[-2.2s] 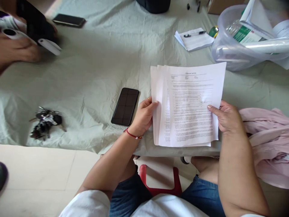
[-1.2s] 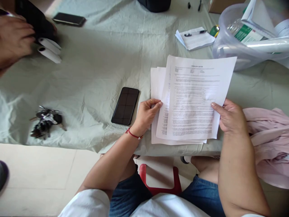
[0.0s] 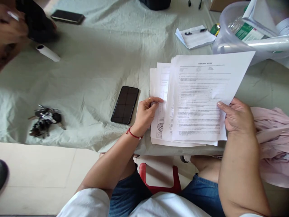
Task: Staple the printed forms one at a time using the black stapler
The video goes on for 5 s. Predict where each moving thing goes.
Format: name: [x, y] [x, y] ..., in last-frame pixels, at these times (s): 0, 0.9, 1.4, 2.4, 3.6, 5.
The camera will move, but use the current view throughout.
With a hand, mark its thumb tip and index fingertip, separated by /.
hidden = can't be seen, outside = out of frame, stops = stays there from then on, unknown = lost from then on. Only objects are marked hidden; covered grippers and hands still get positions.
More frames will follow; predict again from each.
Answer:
stack of printed forms: [195, 100] [196, 98] [196, 96] [192, 100] [184, 101] [218, 109]
left hand: [161, 103]/[162, 103] [164, 98]/[155, 102] [164, 99]/[152, 89] [164, 101]/[151, 90] [162, 99]/[150, 87] [176, 138]/[176, 115]
right hand: [214, 103]/[219, 96] [217, 100]/[222, 95] [221, 99]/[225, 94] [218, 99]/[222, 101] [206, 100]/[210, 102] [211, 126]/[222, 108]

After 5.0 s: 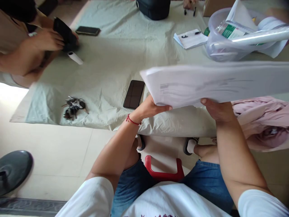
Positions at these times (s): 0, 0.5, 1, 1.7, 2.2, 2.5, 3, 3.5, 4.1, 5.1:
stack of printed forms: [203, 86] [200, 81] [190, 77] [176, 95] [182, 112] [187, 113] [189, 120] [187, 121] stops
left hand: [173, 110]/[173, 95] [171, 117]/[175, 100] unknown
right hand: [200, 100]/[209, 87] [196, 110]/[199, 93] [190, 106]/[190, 93] [196, 103]/[193, 107] [201, 97]/[200, 100] [203, 98]/[204, 101] [191, 91]/[186, 84] [182, 96]/[177, 95] [182, 95]/[177, 93] [183, 93]/[179, 91]

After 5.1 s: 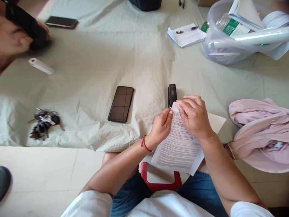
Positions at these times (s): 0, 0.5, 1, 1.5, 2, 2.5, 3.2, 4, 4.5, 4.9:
stack of printed forms: [183, 139] [184, 138] [185, 136] [185, 137] [184, 137] [185, 137] [177, 127] [176, 124] stops
left hand: [176, 108]/[171, 119] [175, 108]/[170, 119] [174, 108]/[169, 119] [176, 109]/[170, 119] [176, 109]/[173, 118] [175, 108]/[170, 118] [153, 96]/[151, 110] [155, 95]/[149, 108] [153, 93]/[146, 108] [153, 93]/[147, 107]
right hand: [180, 105]/[175, 101] [179, 105]/[175, 97] [179, 106]/[174, 97] [182, 104]/[177, 101] [181, 104]/[174, 100] [178, 106]/[171, 99] [211, 92]/[201, 99] [199, 98]/[195, 98] [198, 98]/[195, 100] [198, 99]/[196, 102]

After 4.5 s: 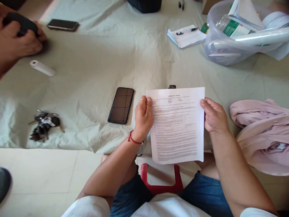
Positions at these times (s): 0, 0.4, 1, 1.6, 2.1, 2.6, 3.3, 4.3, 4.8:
stack of printed forms: [177, 125] [176, 124] [181, 128] [182, 129] [188, 135] [192, 146] [200, 150] [198, 147] [193, 142]
left hand: [153, 95]/[147, 109] [153, 95]/[147, 109] [159, 97]/[156, 98] [163, 98]/[160, 98] [161, 106]/[161, 108] [163, 113]/[161, 108] [168, 113]/[163, 108] [168, 115]/[168, 117] [167, 114]/[167, 118]
right hand: [199, 99]/[196, 101] [199, 100]/[197, 103] [202, 100]/[199, 104] [200, 101]/[197, 103] [199, 104]/[199, 107] [204, 114]/[204, 119] [208, 116]/[209, 119] [207, 115]/[207, 116] [208, 114]/[206, 117]

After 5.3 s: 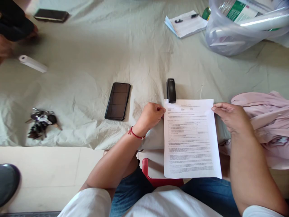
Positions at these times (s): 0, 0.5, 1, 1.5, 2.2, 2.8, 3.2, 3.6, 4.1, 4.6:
stack of printed forms: [191, 137] [190, 138] [188, 140] [188, 141] [187, 140] [187, 140] [185, 141] stops
right hand: [209, 107]/[210, 106] [193, 107]/[182, 95] [185, 109]/[168, 94] [179, 110]/[167, 98] [177, 110]/[167, 97] [178, 111]/[168, 98] [179, 104]/[170, 97] [158, 74]/[156, 62] [152, 84]/[152, 74] [153, 79]/[155, 74]

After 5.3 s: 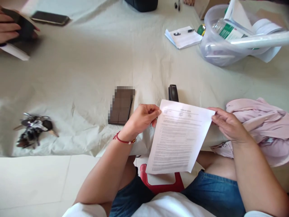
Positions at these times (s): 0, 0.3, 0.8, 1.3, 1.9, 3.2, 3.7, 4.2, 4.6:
stack of printed forms: [178, 137] [180, 117] [181, 101] [177, 96] [182, 102] [188, 99] [189, 100] [186, 101] [191, 99]
left hand: [161, 112]/[160, 119] [150, 98]/[150, 102] [162, 98]/[164, 105] [165, 102]/[166, 105] [159, 99]/[159, 101] [158, 100]/[160, 102] [161, 100]/[153, 104] [161, 98]/[153, 103] [162, 102]/[152, 102]
right hand: [208, 115]/[202, 111] [199, 107]/[199, 103] [199, 98]/[202, 97] [196, 101]/[198, 98] [198, 102]/[198, 99] [201, 102]/[206, 94] [207, 100]/[211, 95] [199, 104]/[203, 97] [206, 101]/[211, 94]

